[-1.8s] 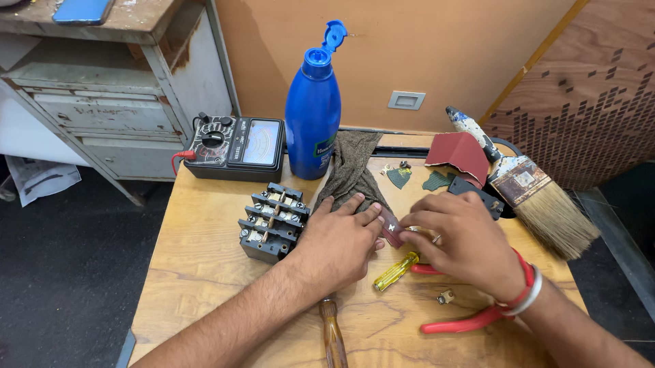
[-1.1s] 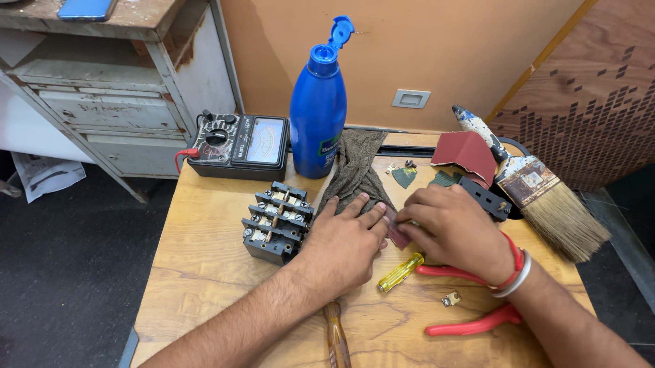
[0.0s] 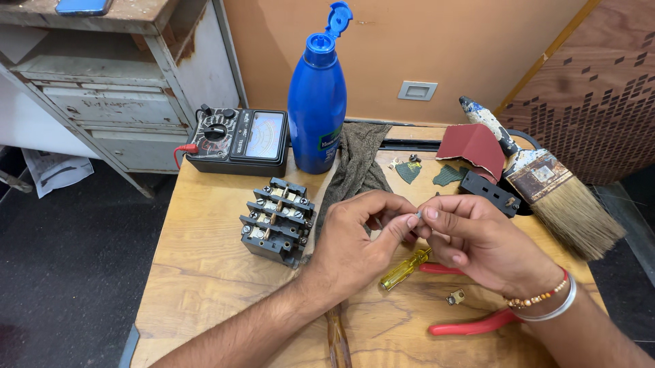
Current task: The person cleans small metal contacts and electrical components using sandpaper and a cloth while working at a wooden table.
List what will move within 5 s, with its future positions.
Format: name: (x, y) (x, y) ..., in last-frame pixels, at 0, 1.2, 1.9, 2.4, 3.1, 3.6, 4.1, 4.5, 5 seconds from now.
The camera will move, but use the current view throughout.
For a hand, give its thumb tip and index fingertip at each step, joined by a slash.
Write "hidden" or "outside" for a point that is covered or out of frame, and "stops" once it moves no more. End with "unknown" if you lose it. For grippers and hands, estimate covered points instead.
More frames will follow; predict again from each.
small folded maroon sandpaper piece: hidden (429, 202) (433, 234) (438, 248) (428, 228) (430, 244) (464, 231) (437, 250) (424, 247)
tiny metal contact: (419, 215) (415, 221) (417, 238) (429, 242) (430, 244) (428, 240) (435, 253) hidden hidden
left hand: (410, 220)/(412, 216) (401, 233)/(403, 223) (409, 250)/(407, 236) (417, 251)/(420, 240) (422, 250)/(423, 241) (420, 247)/(419, 238) (425, 258)/(424, 246) (428, 262)/(423, 258) (417, 248)/(418, 242)
right hand: (434, 212)/(419, 224) (441, 225)/(460, 216) (436, 238)/(439, 203) (451, 225)/(466, 201) (436, 212)/(449, 202) (439, 220)/(458, 210) (480, 202)/(492, 188) (456, 220)/(493, 209) (448, 218)/(482, 215)

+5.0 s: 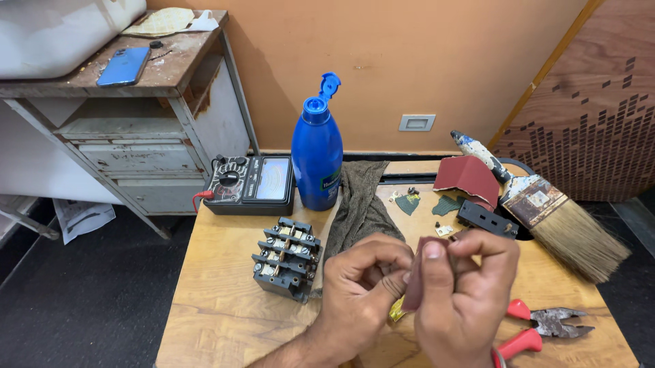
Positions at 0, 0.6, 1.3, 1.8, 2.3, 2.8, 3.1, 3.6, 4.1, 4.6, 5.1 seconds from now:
small folded maroon sandpaper piece: (418, 274) (411, 270) (417, 267) (428, 261) (425, 259) (452, 259) (428, 274) (406, 290) (413, 276) (426, 247) (487, 273)
tiny metal contact: hidden hidden hidden hidden hidden (416, 276) hidden hidden hidden (428, 294) (413, 277)
left hand: (412, 275)/(413, 269) (410, 272)/(405, 266) (413, 275)/(409, 271) (420, 289)/(415, 289) (417, 288)/(415, 286) (409, 275)/(406, 269) (420, 284)/(416, 282) (410, 274)/(410, 269) (410, 283)/(408, 281) (419, 295)/(417, 292) (403, 283)/(402, 275)
right hand: (437, 245)/(466, 241) (428, 246)/(453, 240) (432, 245)/(458, 241) (444, 233)/(468, 234) (437, 229)/(459, 227) (468, 223)/(461, 205) (433, 243)/(441, 222) (425, 265)/(446, 254) (427, 253)/(446, 242) (440, 219)/(461, 212) (487, 271)/(486, 243)

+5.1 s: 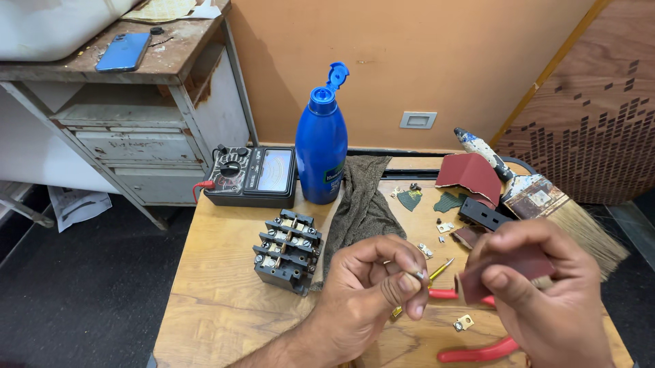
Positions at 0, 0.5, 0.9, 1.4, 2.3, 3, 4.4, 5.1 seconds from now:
small folded maroon sandpaper piece: (496, 274) (480, 287) (454, 286) (437, 273) (420, 291) (426, 265) (423, 266) (441, 290)
left hand: (411, 280)/(410, 273) (411, 278)/(410, 271) (417, 279)/(423, 269) (416, 279)/(419, 262) (406, 271)/(413, 263) (402, 262)/(406, 260) (408, 265)/(409, 269) (416, 280)/(416, 276)
right hand: (496, 271)/(495, 243) (490, 272)/(482, 260) (454, 269)/(456, 255) (436, 259)/(430, 256) (431, 274)/(429, 253) (438, 248)/(465, 235) (435, 250)/(466, 242) (431, 282)/(444, 260)

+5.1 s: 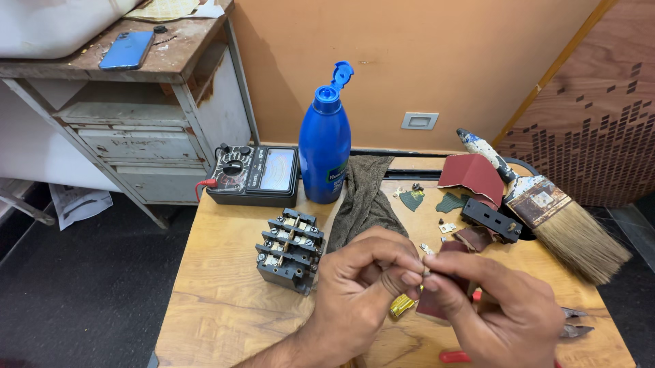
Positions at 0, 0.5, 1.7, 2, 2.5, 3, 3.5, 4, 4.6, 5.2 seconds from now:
small folded maroon sandpaper piece: (440, 286) (436, 244) (395, 267) (395, 269) (394, 257) (386, 263) (390, 256) (387, 259) (389, 262) hidden
tiny metal contact: (426, 272) (428, 237) hidden hidden (387, 258) hidden hidden hidden hidden hidden
left hand: (415, 275)/(416, 272) (424, 265)/(419, 266) (380, 269)/(389, 256) (383, 269)/(387, 253) (381, 269)/(381, 255) (377, 271)/(384, 255) (373, 272)/(381, 264) stops
right hand: (430, 278)/(443, 256) (432, 246)/(431, 239) (404, 262)/(398, 246) (397, 269)/(394, 242) (402, 266)/(404, 245) (406, 265)/(401, 250) (403, 256)/(397, 230) (402, 261)/(395, 233) (401, 265)/(399, 236) (402, 271)/(396, 244)

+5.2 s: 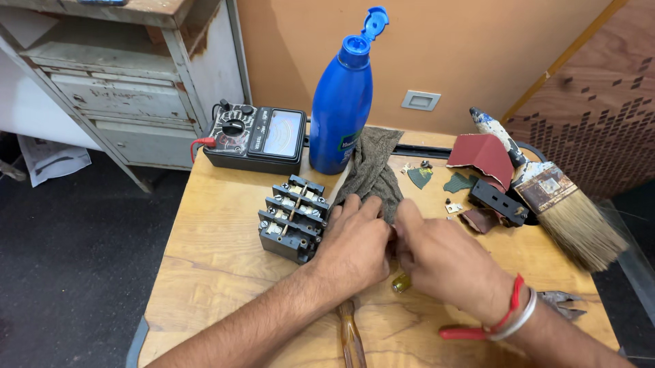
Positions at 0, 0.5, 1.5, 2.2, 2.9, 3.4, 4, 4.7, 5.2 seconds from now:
small folded maroon sandpaper piece: hidden hidden (420, 238) (420, 238) (420, 238) (420, 238) (420, 238) (419, 245) (484, 221)
tiny metal contact: hidden hidden (445, 226) (432, 220) (423, 214) (423, 218) (429, 226) (421, 219) (437, 223)
left hand: (381, 253)/(385, 243) (383, 255)/(384, 245) (438, 233)/(442, 209) (427, 227)/(428, 209) (418, 224)/(420, 209) (415, 224)/(417, 221) (422, 232)/(428, 230) (409, 214)/(417, 215) (416, 226)/(430, 221)
right hand: (409, 249)/(406, 222) (407, 253)/(405, 223) (456, 220)/(459, 204) (448, 219)/(468, 206) (440, 214)/(471, 208) (430, 219)/(469, 206) (440, 225)/(468, 208) (424, 238)/(429, 225) (483, 220)/(491, 187)

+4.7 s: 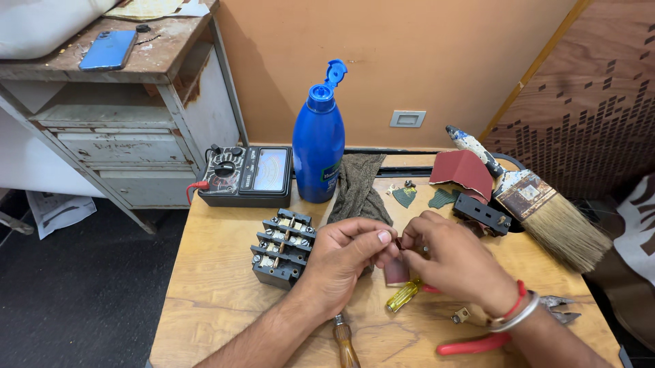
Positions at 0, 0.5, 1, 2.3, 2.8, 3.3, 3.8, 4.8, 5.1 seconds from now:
small folded maroon sandpaper piece: (396, 264) (434, 241) (408, 232) (409, 242) (408, 243) (418, 234) stops
left hand: (383, 235)/(392, 235) (384, 248)/(397, 242) (392, 252)/(398, 243) (401, 259)/(406, 255) (395, 249)/(403, 249) (412, 264)/(419, 261) (407, 260)/(414, 261) (411, 256)/(417, 250) (409, 259)/(416, 254)
right hand: (405, 255)/(409, 242) (445, 236)/(449, 205) (411, 256)/(407, 223) (420, 261)/(429, 250) (421, 258)/(424, 249) (429, 244)/(434, 237) (427, 246)/(433, 241) (426, 237)/(428, 229) (423, 241)/(425, 233)

